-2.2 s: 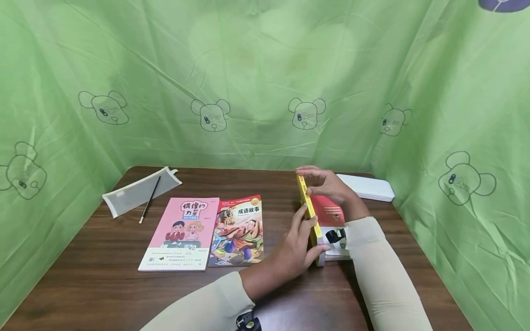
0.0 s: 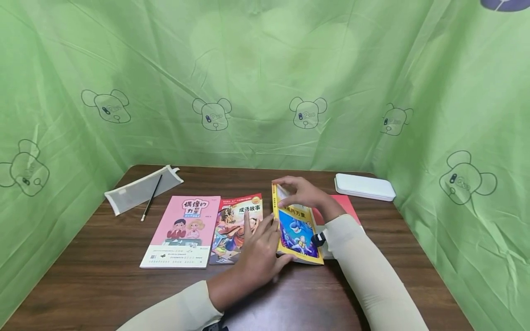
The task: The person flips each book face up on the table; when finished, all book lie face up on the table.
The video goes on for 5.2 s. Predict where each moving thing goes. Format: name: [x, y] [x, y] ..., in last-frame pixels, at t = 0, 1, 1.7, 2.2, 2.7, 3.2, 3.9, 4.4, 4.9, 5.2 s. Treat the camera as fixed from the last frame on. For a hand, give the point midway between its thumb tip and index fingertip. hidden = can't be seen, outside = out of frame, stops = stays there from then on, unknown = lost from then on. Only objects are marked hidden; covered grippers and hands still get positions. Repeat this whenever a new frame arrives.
left hand: [287, 249] [280, 253] [279, 253] [278, 254] [278, 255] [277, 250] [286, 241] [298, 238] [306, 236] [314, 239]
right hand: [274, 194] [265, 203] [264, 206] [266, 209] [267, 212] [268, 212] [278, 207] [289, 193] [295, 194] [299, 194]

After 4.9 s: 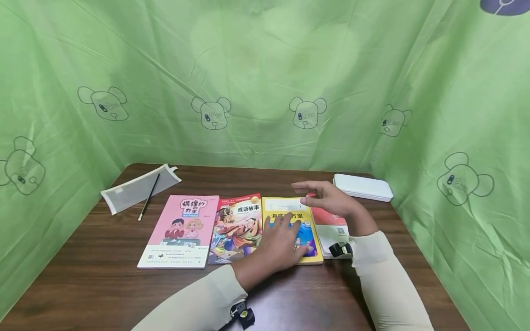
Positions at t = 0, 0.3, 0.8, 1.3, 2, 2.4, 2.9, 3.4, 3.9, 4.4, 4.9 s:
left hand: [305, 236] [313, 239] [327, 245] [333, 255] [330, 260] [330, 260] [330, 260] [330, 260] [334, 253] [332, 250] [331, 250]
right hand: [295, 194] [299, 194] [319, 197] [331, 198] [341, 199] stops

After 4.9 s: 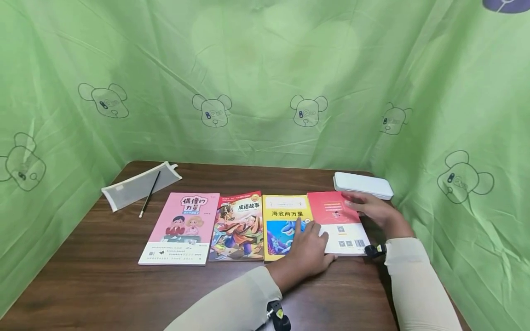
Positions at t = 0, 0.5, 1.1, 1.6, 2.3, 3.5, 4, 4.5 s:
red and white book: [338, 222] [339, 220] [342, 216] [341, 213] [341, 211] [335, 210] stops
left hand: [331, 247] [333, 247] [337, 244] [344, 239] [345, 236] [351, 226] [348, 227] [347, 225]
right hand: [344, 200] [349, 198] [353, 192] [347, 189] [345, 189] [337, 185] [334, 178] [331, 179]

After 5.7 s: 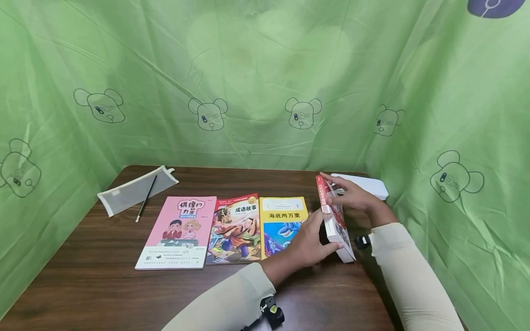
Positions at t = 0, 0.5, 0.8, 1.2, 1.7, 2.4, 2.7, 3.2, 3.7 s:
left hand: [338, 230] [334, 236] [333, 236] [333, 237] [331, 241] [328, 246] stops
right hand: [324, 187] [317, 195] [315, 197] [315, 197] [315, 202] [313, 207] stops

